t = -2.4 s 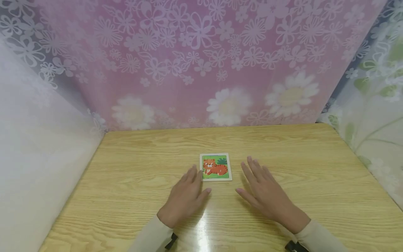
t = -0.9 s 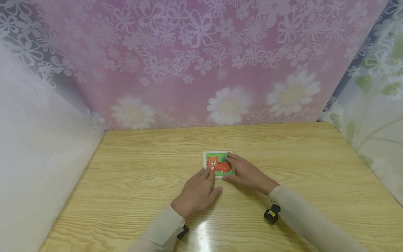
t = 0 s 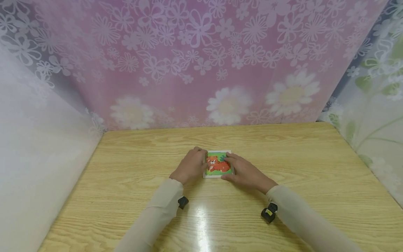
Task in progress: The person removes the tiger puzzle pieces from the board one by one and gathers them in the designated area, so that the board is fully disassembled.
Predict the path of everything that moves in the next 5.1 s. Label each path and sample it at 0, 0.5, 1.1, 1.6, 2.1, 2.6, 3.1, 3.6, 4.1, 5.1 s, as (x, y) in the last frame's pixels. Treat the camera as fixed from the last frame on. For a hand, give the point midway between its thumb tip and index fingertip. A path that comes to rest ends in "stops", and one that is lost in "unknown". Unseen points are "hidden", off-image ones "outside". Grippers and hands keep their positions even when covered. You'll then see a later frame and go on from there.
green corner puzzle piece with tiger ear: (210, 156) (210, 156) (210, 156) (210, 156) (210, 156) (210, 156) (210, 156) (209, 153) (209, 153) (192, 153)
left hand: (213, 159) (212, 155) (212, 155) (212, 155) (212, 155) (212, 155) (212, 155) (213, 154) (211, 152) (195, 150)

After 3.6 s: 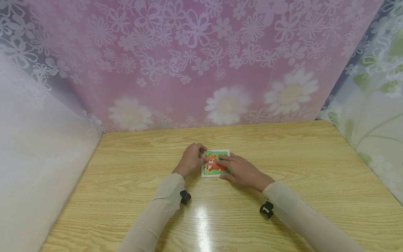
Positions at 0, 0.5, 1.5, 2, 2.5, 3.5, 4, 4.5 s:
green corner puzzle piece with tiger ear: (207, 154) (207, 153) (191, 153) (184, 155) (180, 157) (181, 158) hidden hidden
left hand: (212, 155) (210, 152) (194, 150) (187, 152) (183, 154) (184, 154) (192, 153) (203, 157)

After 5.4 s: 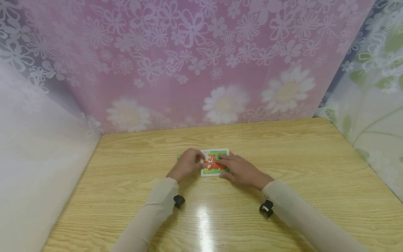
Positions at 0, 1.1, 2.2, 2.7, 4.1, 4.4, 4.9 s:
orange tiger face puzzle piece: (208, 162) (208, 162) (208, 161) (206, 159) (181, 164) stops
left hand: (210, 163) (210, 162) (209, 159) (206, 157) (182, 162) stops

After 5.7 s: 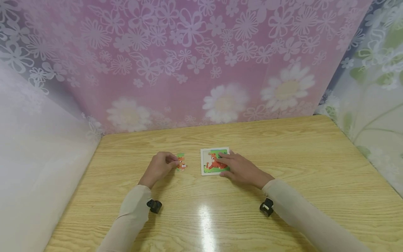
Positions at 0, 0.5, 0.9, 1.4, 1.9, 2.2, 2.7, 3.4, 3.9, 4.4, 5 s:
green corner puzzle piece with tiger paws: (208, 169) (208, 169) (208, 169) (208, 169) (208, 169) (208, 169) (209, 168) (208, 168) (200, 167) (189, 168) (182, 174)
left hand: (184, 162) (192, 163) (201, 165) (209, 167) (210, 169) (210, 169) (210, 169) (210, 166) (203, 164) (192, 167) (184, 172)

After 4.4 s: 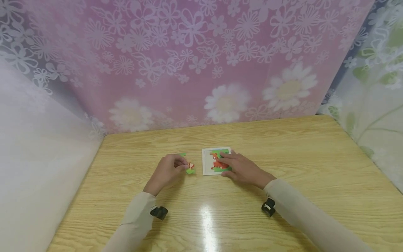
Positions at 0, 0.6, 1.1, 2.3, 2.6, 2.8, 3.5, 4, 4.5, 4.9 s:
green corner puzzle piece with tiger paws: (191, 168) (183, 174) (182, 176) stops
left hand: (193, 167) (185, 171) (185, 174) (187, 173) (196, 167) (203, 164) (216, 156) stops

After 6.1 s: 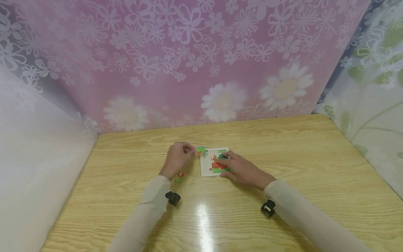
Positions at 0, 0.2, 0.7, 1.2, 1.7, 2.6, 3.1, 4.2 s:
green and orange edge puzzle piece: (201, 151) (196, 151) (192, 153) (191, 155) (191, 155) (191, 154) (193, 155) hidden
left hand: (200, 152) (196, 152) (191, 154) (190, 156) (190, 155) (191, 155) (196, 155) (217, 163)

